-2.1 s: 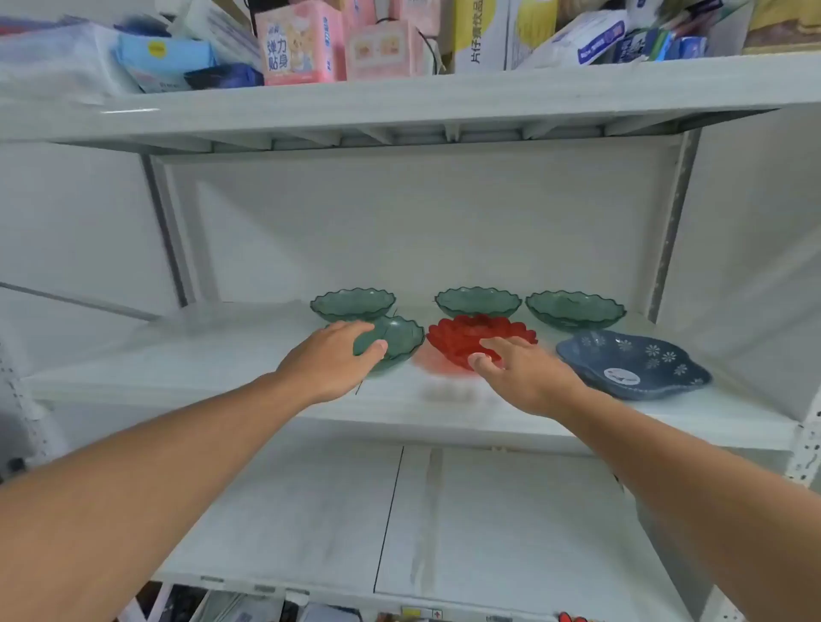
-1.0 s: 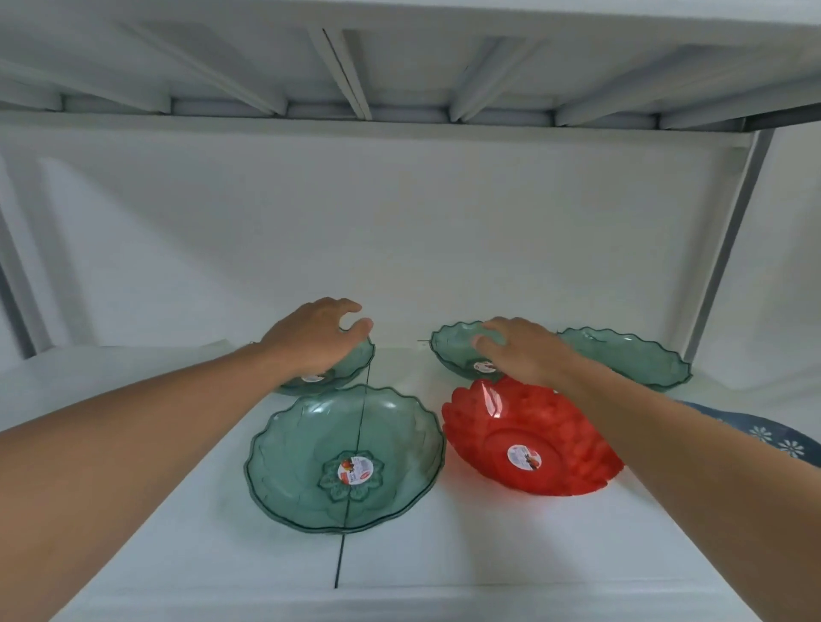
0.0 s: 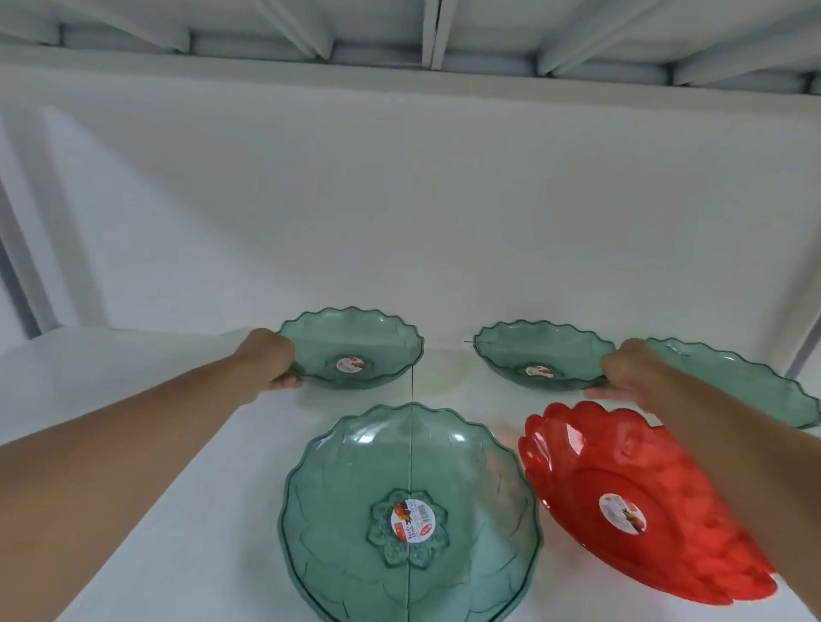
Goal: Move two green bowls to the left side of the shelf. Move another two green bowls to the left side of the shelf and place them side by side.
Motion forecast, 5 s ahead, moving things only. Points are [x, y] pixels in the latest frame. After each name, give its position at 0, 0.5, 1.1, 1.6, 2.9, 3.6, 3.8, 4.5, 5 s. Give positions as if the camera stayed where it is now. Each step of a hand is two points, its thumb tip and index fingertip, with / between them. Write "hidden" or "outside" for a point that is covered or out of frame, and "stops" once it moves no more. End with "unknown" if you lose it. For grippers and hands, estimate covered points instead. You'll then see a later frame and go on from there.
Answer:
green scalloped bowl: [350, 348] [325, 305] [151, 324] [47, 320] [118, 336] stops
green scalloped bowl: [544, 354] [503, 305] [381, 310] [284, 330] [271, 347] stops
green scalloped bowl: [409, 516] [409, 516] [409, 516] [409, 516] [409, 516] [409, 516] [409, 516] [468, 366] [607, 346]
left hand: [278, 355]/[291, 362] [248, 320]/[266, 326] [75, 338]/[102, 345] outside/[19, 339] [172, 310]/[196, 288] [341, 416]/[337, 376] [327, 448]/[306, 411] [372, 380]/[397, 393] [531, 364]/[557, 374]
right hand: [610, 377]/[606, 374] [564, 326]/[549, 322] [439, 325]/[427, 327] [325, 342]/[326, 340] [261, 339]/[304, 315] [505, 489]/[527, 432] [550, 514]/[560, 467] [742, 480]/[749, 433] outside

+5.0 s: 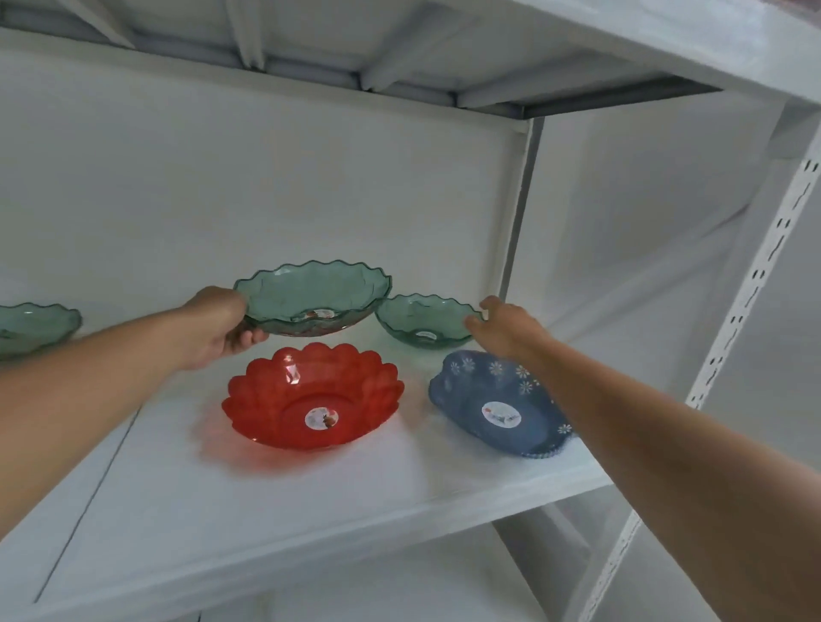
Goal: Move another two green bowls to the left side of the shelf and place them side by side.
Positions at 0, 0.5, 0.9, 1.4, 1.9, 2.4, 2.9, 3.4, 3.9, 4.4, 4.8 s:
green scalloped bowl: [313, 298] [299, 288] [258, 280] [63, 299] outside outside outside outside outside stops
green scalloped bowl: [428, 321] [430, 324] [407, 301] [311, 303] [162, 330] [58, 309] outside outside outside stops
left hand: [243, 318]/[265, 322] [246, 306]/[270, 309] [199, 303]/[224, 303] outside outside outside outside outside outside outside outside
right hand: [469, 316]/[484, 310] [472, 335]/[472, 339] [451, 312]/[442, 313] [368, 310]/[359, 312] [235, 343]/[225, 343] [128, 318]/[121, 318] [28, 319]/[39, 322] [46, 337]/[64, 344] outside outside outside

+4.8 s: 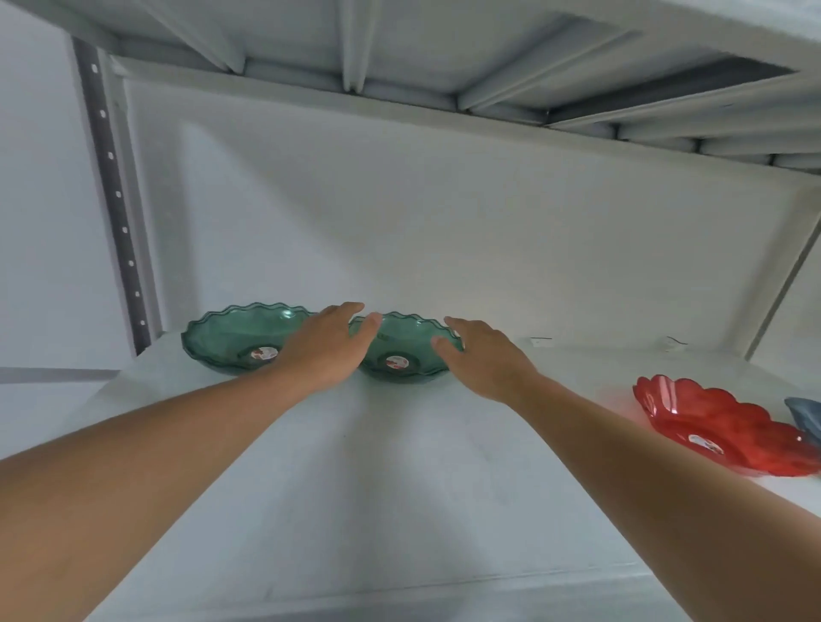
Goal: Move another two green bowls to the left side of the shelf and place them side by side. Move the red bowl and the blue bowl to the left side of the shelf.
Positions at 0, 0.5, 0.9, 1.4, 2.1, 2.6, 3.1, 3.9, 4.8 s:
red scalloped bowl: [725, 425] [725, 425] [725, 425] [725, 425] [725, 425] [686, 424] [584, 450] [244, 508] [197, 463]
blue flower-patterned bowl: [806, 417] [806, 417] [806, 417] [806, 417] [806, 417] [802, 442] [669, 423] [486, 424] [432, 460]
left hand: [376, 313]/[362, 304] [526, 398]/[471, 375] [611, 445]/[534, 405] [693, 461]/[626, 436] [784, 409]/[714, 390] [689, 451]/[681, 458] [556, 497]/[532, 484] [136, 565]/[146, 564] [91, 490]/[121, 498]
right hand: [439, 337]/[448, 316] [610, 426]/[589, 385] [691, 477]/[653, 422] [810, 500]/[764, 445] outside outside [778, 443]/[767, 447] [574, 440]/[563, 442] [517, 480]/[512, 496]

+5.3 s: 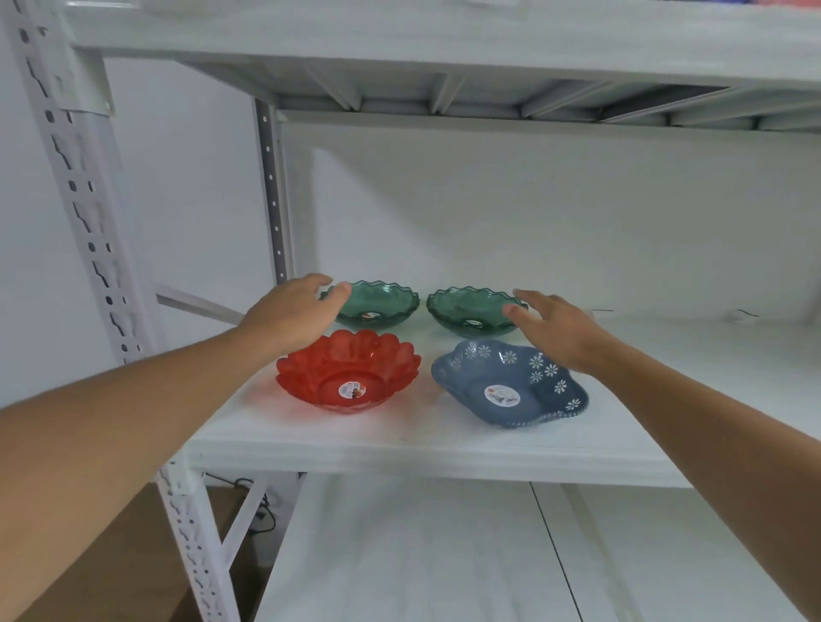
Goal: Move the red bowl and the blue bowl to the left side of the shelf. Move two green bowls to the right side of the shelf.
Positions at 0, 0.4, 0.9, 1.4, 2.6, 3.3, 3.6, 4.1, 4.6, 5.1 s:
green scalloped bowl: [373, 304] [373, 304] [373, 304] [373, 304] [395, 294] [515, 300] [544, 293] [584, 300] [654, 307] [670, 312]
green scalloped bowl: [476, 310] [476, 310] [476, 310] [476, 310] [516, 311] [648, 323] [667, 320] [712, 317] [769, 319] [768, 324]
left hand: [345, 282]/[335, 283] [357, 306]/[341, 310] [339, 277]/[322, 291] [361, 277]/[352, 275] [357, 300]/[365, 302] [486, 309]/[495, 311] [512, 304]/[523, 303] [551, 308]/[563, 310] [631, 320]/[631, 321] [644, 324]/[641, 323]
right hand: [508, 304]/[514, 291] [511, 316]/[516, 308] [515, 311]/[520, 311] [487, 299]/[495, 293] [565, 322]/[552, 326] [723, 331]/[703, 335] [747, 334]/[725, 335] [803, 334]/[772, 333] outside outside

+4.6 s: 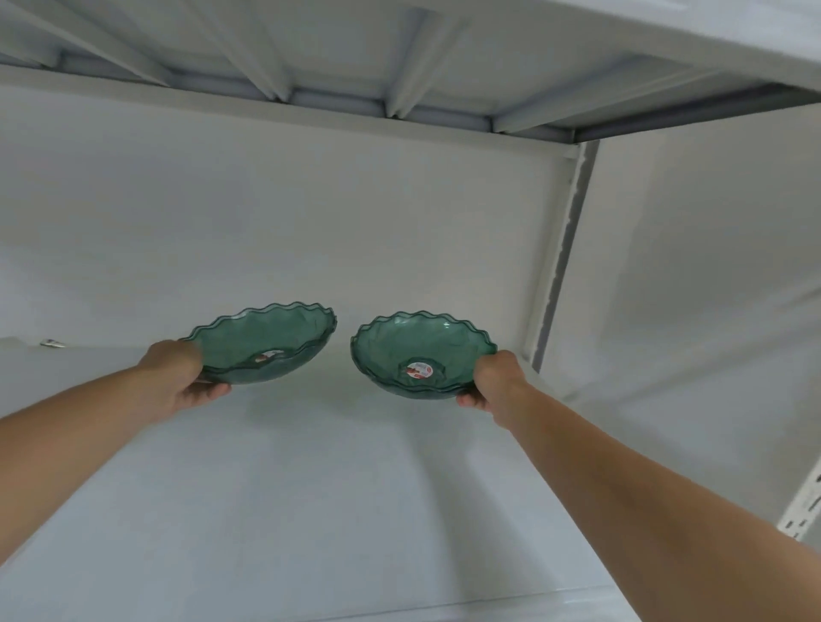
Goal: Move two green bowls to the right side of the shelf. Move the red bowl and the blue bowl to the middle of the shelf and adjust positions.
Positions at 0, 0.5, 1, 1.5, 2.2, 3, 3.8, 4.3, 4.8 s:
green scalloped bowl: [260, 342] [301, 347] [305, 357] stops
green scalloped bowl: [423, 354] [438, 358] [447, 369] stops
left hand: [198, 363]/[214, 363] [240, 367]/[256, 363] [254, 360]/[261, 365] [293, 329]/[274, 305] [122, 408]/[128, 366] outside outside outside outside
right hand: [486, 369]/[473, 368] [501, 373]/[484, 376] [498, 382]/[488, 390] [465, 349]/[470, 330] [341, 406]/[365, 369] outside/[45, 458] outside outside outside

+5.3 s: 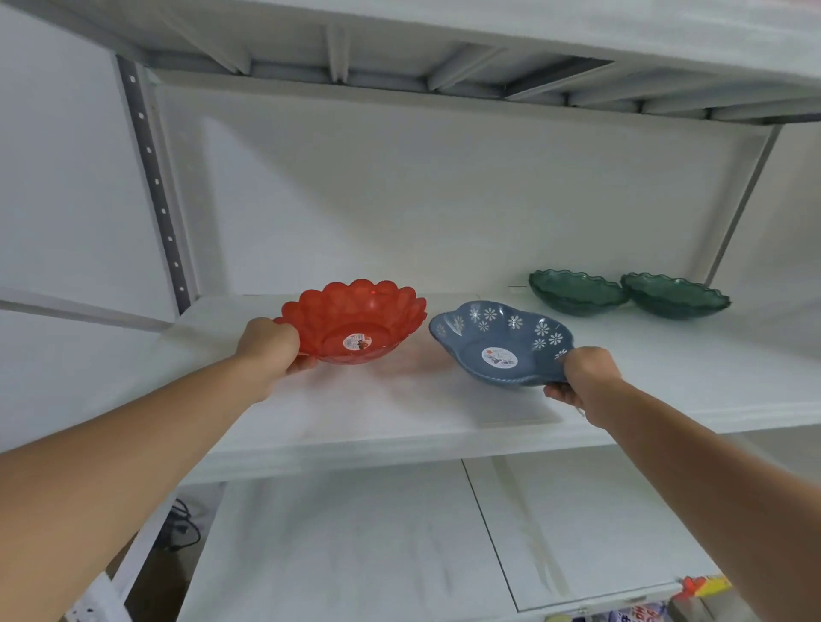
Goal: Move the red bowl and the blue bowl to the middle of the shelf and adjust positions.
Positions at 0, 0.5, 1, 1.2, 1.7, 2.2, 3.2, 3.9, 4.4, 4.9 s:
red scalloped bowl: [351, 322] [492, 323] [545, 327] [574, 327] [637, 343] [640, 347] [643, 348] [732, 299] [788, 330] [780, 347]
blue flower-patterned bowl: [502, 342] [656, 338] [725, 341] [768, 335] outside outside stops
left hand: [287, 337]/[302, 337] [459, 339]/[456, 345] [503, 336]/[506, 341] [532, 336]/[534, 339] [594, 354]/[599, 354] [616, 306]/[572, 305] [679, 386]/[620, 330] [763, 324]/[705, 276] [810, 357]/[757, 311] [813, 340]/[718, 316]
right hand: [575, 368]/[557, 367] [712, 360]/[690, 360] [772, 367]/[748, 364] [808, 364]/[782, 362] [815, 362]/[805, 365] [797, 313]/[783, 301] [728, 382]/[666, 323] [810, 327]/[771, 298] outside outside/[817, 328]

